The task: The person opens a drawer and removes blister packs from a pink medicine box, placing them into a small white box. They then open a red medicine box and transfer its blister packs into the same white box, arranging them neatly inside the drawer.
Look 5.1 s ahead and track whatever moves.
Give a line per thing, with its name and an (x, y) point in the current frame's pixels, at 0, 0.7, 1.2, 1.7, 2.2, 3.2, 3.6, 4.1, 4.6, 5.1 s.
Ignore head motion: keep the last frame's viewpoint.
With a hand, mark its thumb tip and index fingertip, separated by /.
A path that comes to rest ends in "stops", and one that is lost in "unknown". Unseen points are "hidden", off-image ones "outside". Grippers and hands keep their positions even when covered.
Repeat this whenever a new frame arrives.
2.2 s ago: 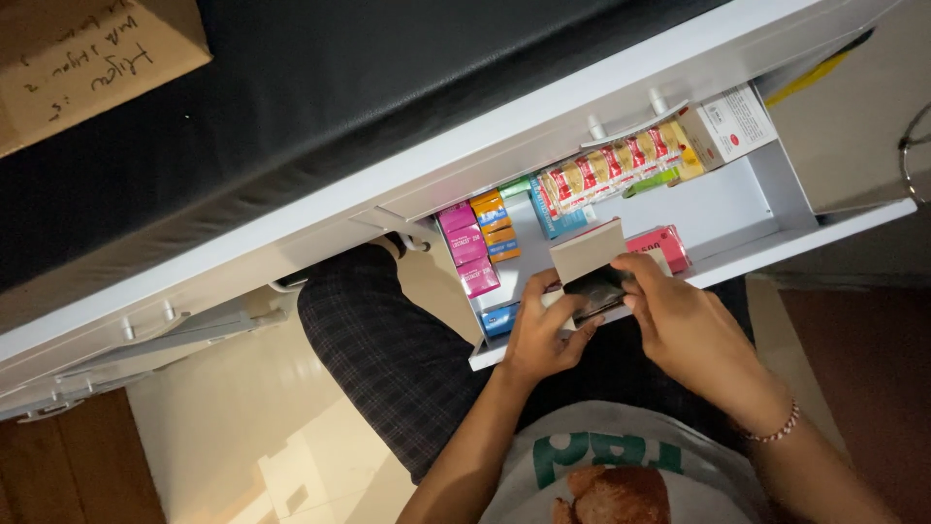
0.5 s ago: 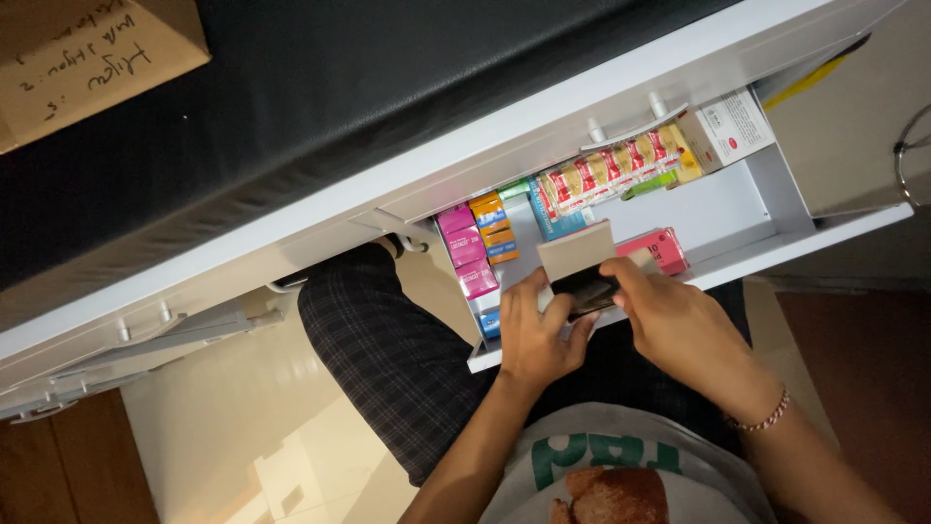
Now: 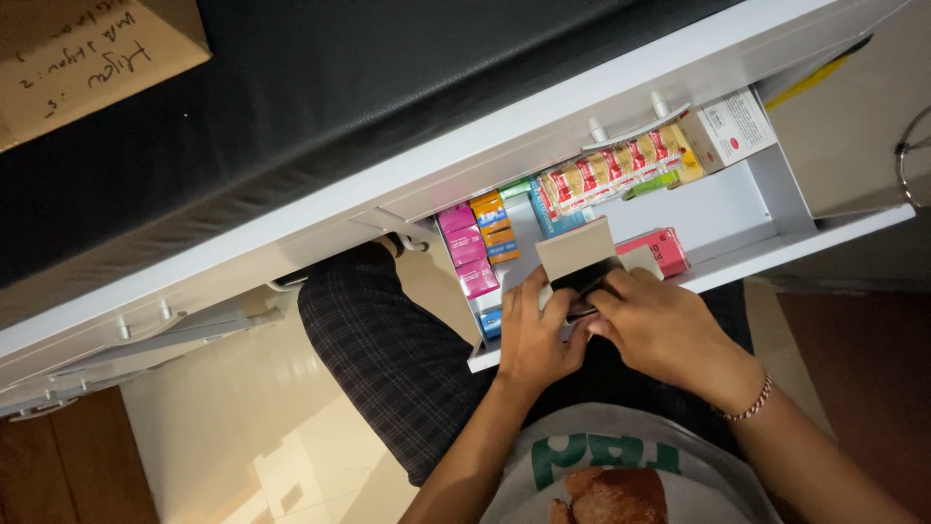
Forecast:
red and gold blister strip: (610, 169) (610, 169) (610, 169) (610, 169) (610, 169) (610, 169) (610, 169) (601, 176) (614, 171) (691, 202)
left hand: (598, 313)/(571, 294) (598, 322)/(586, 287) (593, 321)/(577, 300) (598, 319)/(579, 303) (595, 320)/(581, 299) (592, 321)/(582, 296) (585, 324)/(578, 301) (584, 318)/(575, 303) stops
right hand: (599, 320)/(606, 308) (608, 325)/(599, 308) (614, 329)/(610, 285) (620, 319)/(601, 278) (616, 319)/(594, 276) (612, 328)/(591, 282) (664, 257)/(660, 233) (642, 174)/(645, 163) (662, 183)/(653, 151) (737, 267)/(765, 199)

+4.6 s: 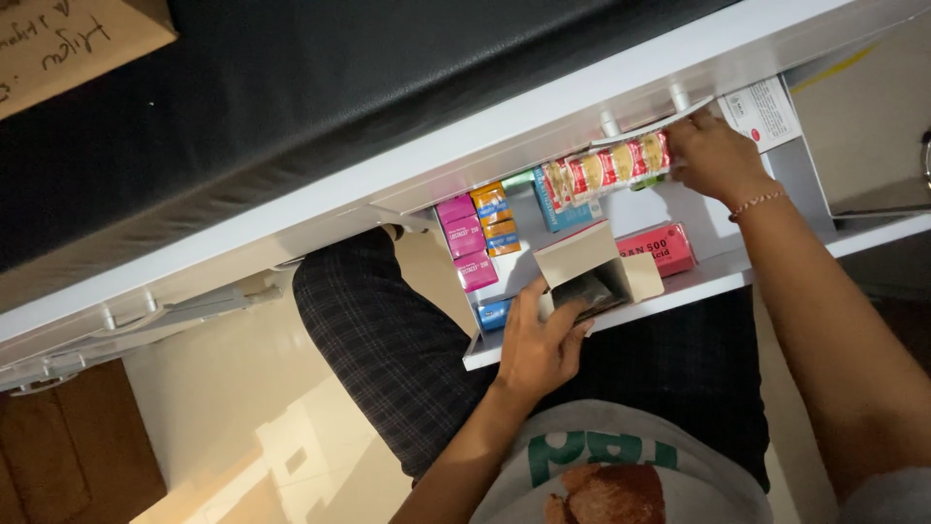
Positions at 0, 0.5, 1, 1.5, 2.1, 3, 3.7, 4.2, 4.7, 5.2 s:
red and gold blister strip: (628, 162) (710, 201) (745, 305) (659, 305) (600, 302) (571, 293) hidden hidden hidden hidden
red and gold blister strip: hidden (625, 164) (625, 164) (625, 164) (625, 164) (625, 164) (625, 164) (626, 164) (626, 162) (649, 186)
right hand: (679, 176)/(672, 142) (756, 270)/(790, 199) (863, 322)/(844, 296) (773, 315)/(715, 287) (692, 309)/(653, 278) (587, 296)/(565, 277) (609, 299)/(574, 286) (681, 177)/(684, 145) (665, 172)/(661, 140) (696, 227)/(710, 171)

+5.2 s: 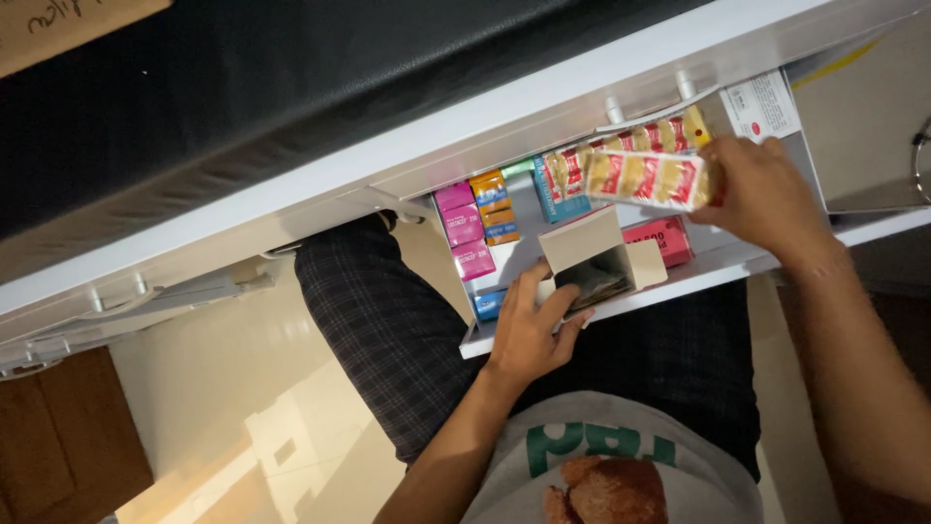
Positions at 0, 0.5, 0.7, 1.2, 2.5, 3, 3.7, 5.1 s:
small white cardboard box: (591, 266) (585, 265) (587, 267) (586, 264) (578, 263) (586, 266) (586, 261) (572, 258)
red and gold blister strip: (649, 179) (732, 260) (701, 252) (624, 274) (575, 281) hidden hidden hidden
left hand: (587, 310)/(577, 290) (587, 311)/(577, 290) (587, 311)/(579, 290) (585, 309)/(575, 288) (588, 306)/(557, 277) (588, 309)/(574, 284) (587, 303)/(573, 278) (574, 306)/(557, 264)
right hand: (694, 221)/(709, 166) (813, 284)/(816, 213) (761, 271)/(740, 225) (721, 260)/(629, 256) (579, 283)/(566, 263) (658, 176)/(659, 161) (665, 166)/(665, 147) (604, 272)/(593, 264)

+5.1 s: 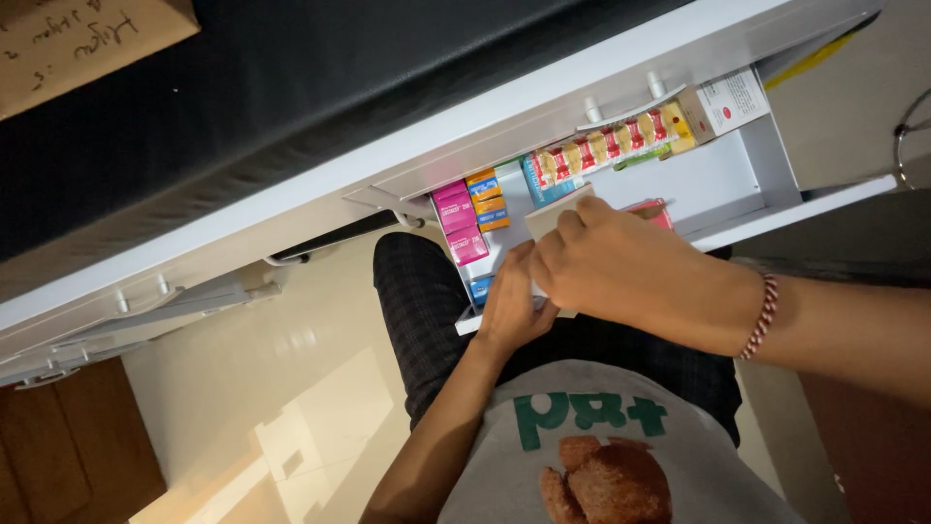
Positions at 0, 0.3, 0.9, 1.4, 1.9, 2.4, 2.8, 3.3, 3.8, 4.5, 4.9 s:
red and gold blister strip: (599, 147) (599, 147) (599, 147) (592, 157) (602, 153) (727, 196) (662, 195) (655, 168) (588, 218) (567, 250) (566, 253)
left hand: (560, 290)/(542, 250) (572, 288)/(547, 246) (570, 284)/(557, 254) (571, 286)/(561, 259) (572, 282)/(562, 257) (572, 283)/(562, 259) (570, 286)/(562, 256) (571, 288)/(559, 260) (569, 287)/(556, 263) (567, 286)/(558, 259) (568, 285)/(550, 246)
right hand: (583, 252)/(573, 245) (572, 263)/(526, 237) (569, 266)/(565, 251) (619, 176)/(629, 143) (634, 163)/(631, 138) (785, 224)/(786, 170) (651, 230)/(631, 215) (626, 225)/(620, 217) (567, 253)/(548, 250) (580, 233)/(596, 237) (579, 236)/(590, 241)

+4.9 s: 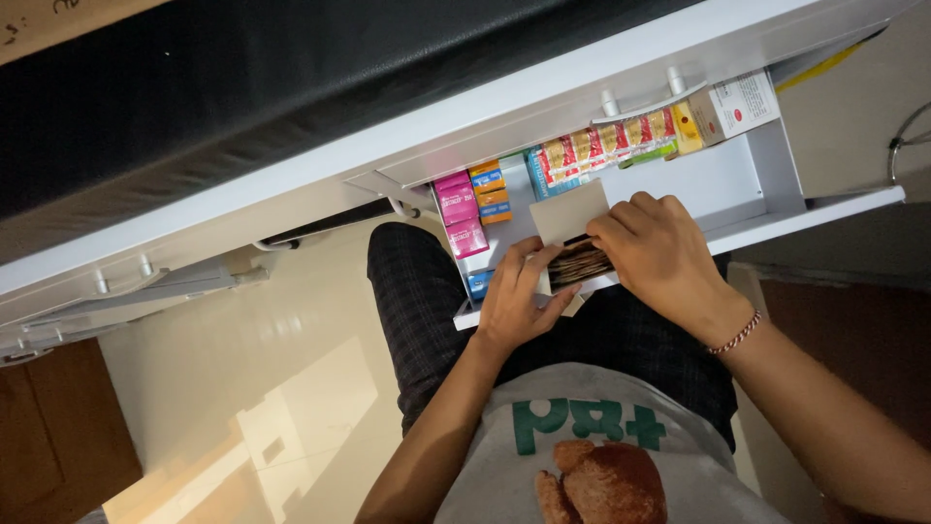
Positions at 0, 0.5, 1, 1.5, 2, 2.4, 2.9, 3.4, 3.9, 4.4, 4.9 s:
small white cardboard box: (576, 247) (584, 248) (583, 249) (586, 247) (582, 249) (578, 249) (579, 250) (580, 244) (556, 261) (577, 247) (569, 249)
red and gold blister strip: (608, 144) (608, 144) (602, 153) (616, 152) (734, 215) (645, 235) (618, 236) (607, 231) (588, 237) (573, 242) (565, 250)
left hand: (577, 283)/(560, 242) (578, 287)/(570, 254) (579, 289)/(573, 260) (580, 287)/(574, 256) (578, 282)/(567, 251) (575, 280)/(561, 247) (572, 279)/(560, 245) (572, 280)/(560, 246) (574, 281)/(541, 242) (576, 283)/(550, 241) (574, 280)/(549, 240)
right hand: (592, 233)/(602, 239) (634, 216)/(637, 214) (642, 157)/(646, 148) (660, 191)/(674, 141) (801, 267)/(810, 181) (739, 255)/(683, 206) (731, 221)/(658, 196) (691, 209)/(638, 195) (579, 241)/(564, 240) (590, 238)/(594, 225) (575, 241)/(580, 245)

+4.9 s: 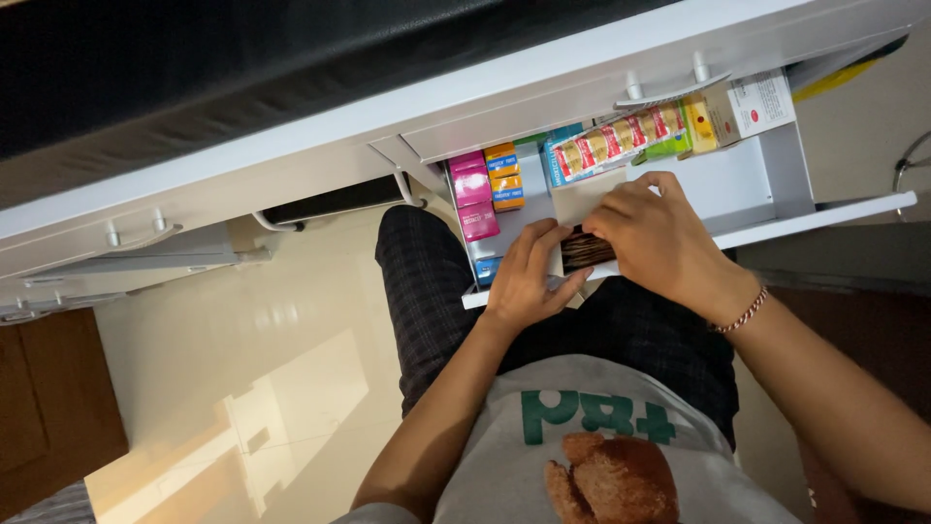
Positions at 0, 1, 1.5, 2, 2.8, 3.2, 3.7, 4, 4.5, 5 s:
red and gold blister strip: (618, 140) (618, 140) (618, 140) (611, 145) (700, 175) (669, 227) (665, 198) (660, 200) (639, 184) (646, 182)
left hand: (588, 268)/(567, 225) (586, 267)/(582, 235) (585, 271)/(581, 240) (585, 272)/(581, 239) (583, 267)/(579, 236) (582, 267)/(572, 241) (580, 267)/(576, 234) stops
right hand: (593, 228)/(597, 233) (610, 233)/(609, 239) (627, 231)/(630, 225) (655, 165)/(646, 124) (754, 224)/(765, 146) (774, 229)/(735, 180) (733, 176)/(660, 169) (719, 191)/(642, 181) (697, 214)/(645, 192) (718, 175)/(703, 160)

